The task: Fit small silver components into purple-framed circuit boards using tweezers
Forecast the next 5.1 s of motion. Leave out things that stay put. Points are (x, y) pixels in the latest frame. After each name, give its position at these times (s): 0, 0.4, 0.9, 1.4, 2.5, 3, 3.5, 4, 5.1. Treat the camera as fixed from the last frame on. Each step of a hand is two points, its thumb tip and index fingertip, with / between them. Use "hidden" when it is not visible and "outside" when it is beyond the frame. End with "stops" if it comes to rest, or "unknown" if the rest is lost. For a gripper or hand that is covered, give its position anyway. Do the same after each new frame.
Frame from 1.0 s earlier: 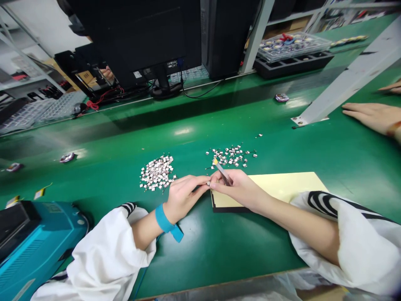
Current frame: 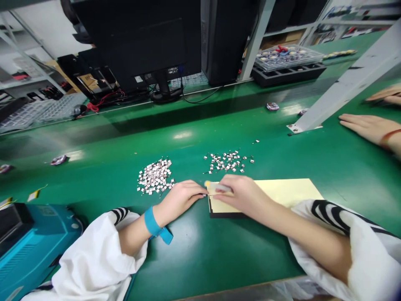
metal tweezers with yellow end: (219, 188) (208, 207) (222, 177) (221, 174) (223, 173) (230, 164) (214, 193) (209, 210) (218, 178)
small silver component: (206, 193) (205, 191) (205, 185) (206, 182) (205, 183) hidden hidden hidden hidden
small silver component: hidden hidden hidden hidden hidden hidden hidden (194, 180) (204, 186)
left hand: (204, 196)/(209, 195) (203, 192)/(207, 192) (201, 187)/(206, 187) (203, 182)/(208, 181) (204, 186)/(202, 180) (189, 178)/(193, 171) (180, 187)/(178, 185) (194, 181)/(196, 182) (202, 189)/(208, 185)
right hand: (216, 193)/(219, 193) (220, 205)/(211, 200) (211, 188)/(214, 192) (209, 183)/(209, 187) (207, 182)/(209, 186) (218, 175)/(222, 177) (211, 205)/(209, 195) (222, 208)/(213, 205) (204, 188)/(206, 191)

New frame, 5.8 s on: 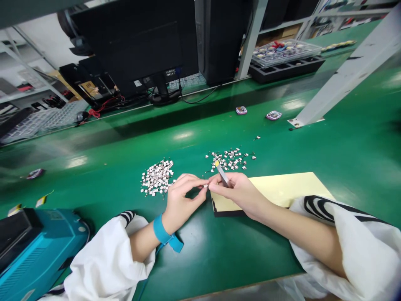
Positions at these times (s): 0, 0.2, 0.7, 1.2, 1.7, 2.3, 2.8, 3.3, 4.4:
metal tweezers with yellow end: (223, 176) (222, 176) (220, 176) (222, 176) (224, 172) (219, 199) (215, 202) (213, 207) (224, 182)
small silver component: hidden hidden hidden hidden hidden hidden (196, 177) (200, 174) (209, 192)
left hand: (205, 189)/(210, 183) (205, 188)/(210, 181) (207, 189)/(211, 184) (207, 191)/(214, 187) (206, 189)/(211, 180) (174, 180)/(175, 183) (195, 177)/(195, 181) (199, 178)/(202, 175) (208, 195)/(211, 194)
right hand: (209, 186)/(211, 188) (207, 187)/(210, 190) (206, 188)/(210, 193) (210, 191)/(213, 193) (209, 185)/(213, 181) (213, 205)/(216, 202) (221, 205)/(216, 196) (224, 206)/(217, 203) (209, 193)/(211, 195)

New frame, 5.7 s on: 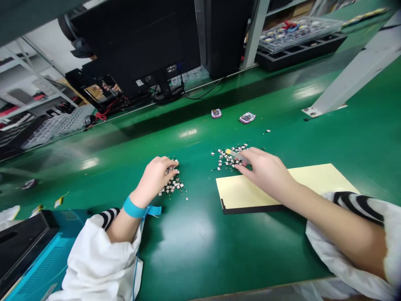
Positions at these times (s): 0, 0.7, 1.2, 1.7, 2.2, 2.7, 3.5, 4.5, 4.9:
metal tweezers with yellow end: (238, 156) (222, 211) (223, 199) (234, 178) (232, 180) (240, 177) (230, 189) (230, 182) (232, 174)
small silver component: hidden (199, 178) (208, 178) (215, 190) (217, 194) (218, 195) hidden hidden hidden
small silver component: hidden hidden hidden hidden hidden hidden (188, 181) (208, 173) (212, 184)
left hand: (177, 170)/(179, 167) (201, 181)/(195, 178) (208, 182)/(209, 176) (214, 197)/(214, 194) (215, 199)/(207, 205) (217, 200)/(207, 206) (189, 180)/(189, 182) (206, 178)/(207, 170) (211, 190)/(213, 186)
right hand: (238, 165)/(238, 164) (232, 208)/(224, 203) (227, 206)/(228, 206) (217, 197)/(224, 199) (216, 198)/(224, 201) (219, 196)/(235, 200) (229, 196)/(228, 192) (221, 195)/(226, 199) (213, 188)/(216, 191)

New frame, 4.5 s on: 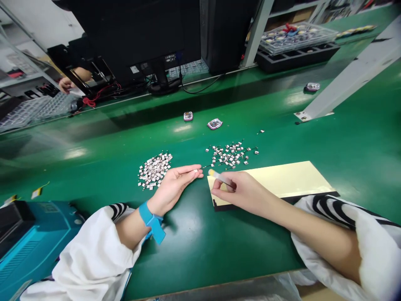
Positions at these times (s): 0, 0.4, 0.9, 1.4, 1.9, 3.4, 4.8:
metal tweezers with yellow end: (222, 179) (225, 171) (224, 171) (224, 171) (224, 171) (213, 207) (217, 176)
small silver component: (201, 169) (204, 180) (204, 182) (204, 181) (204, 182) hidden hidden
small silver component: hidden hidden hidden hidden hidden (185, 168) (205, 190)
left hand: (199, 173)/(201, 166) (203, 186)/(205, 182) (202, 187)/(205, 178) (201, 186)/(204, 180) (202, 188)/(201, 176) (184, 170)/(186, 170) (205, 193)/(206, 189)
right hand: (213, 191)/(217, 195) (205, 183)/(208, 187) (206, 183)/(207, 187) (206, 183)/(208, 187) (203, 184)/(209, 188) (219, 207)/(215, 207) (204, 193)/(207, 192)

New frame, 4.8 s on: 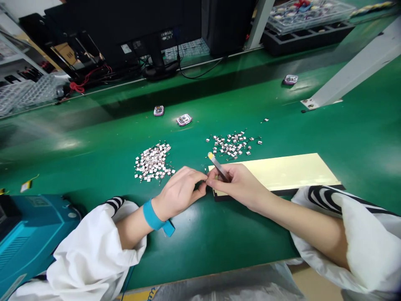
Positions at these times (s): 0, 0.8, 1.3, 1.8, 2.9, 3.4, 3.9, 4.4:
metal tweezers with yellow end: (219, 167) (236, 145) (211, 200) (210, 203) (220, 169) (216, 169) (218, 168) (233, 153)
small silver component: hidden hidden (184, 166) (193, 171) (195, 173) (201, 181) (203, 182) hidden
left hand: (205, 185)/(208, 181) (171, 170)/(172, 165) (179, 171)/(183, 170) (193, 172)/(195, 171) (194, 177)/(196, 172) (200, 186)/(203, 179) (202, 188)/(202, 177) (202, 177)/(201, 156)
right hand: (205, 185)/(208, 184) (229, 158)/(232, 157) (222, 199)/(217, 196) (230, 198)/(218, 197) (210, 183)/(212, 187) (202, 182)/(206, 186) (204, 186)/(210, 188) (224, 160)/(227, 163)

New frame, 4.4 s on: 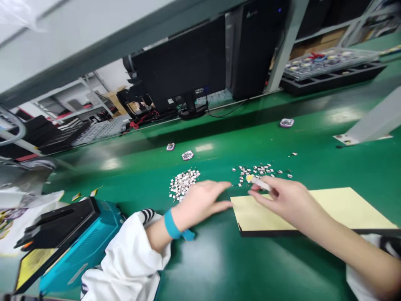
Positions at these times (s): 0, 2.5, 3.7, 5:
metal tweezers with yellow end: (261, 184) hidden (394, 277) hidden
purple-framed circuit board: (187, 156) (234, 205) (259, 218) (255, 218)
left hand: (232, 203)/(230, 184) (223, 210)/(222, 168) (269, 240)/(257, 230) (280, 246)/(260, 223)
right hand: (252, 190)/(255, 192) (344, 219)/(366, 217) (325, 276)/(335, 255) (349, 267)/(358, 251)

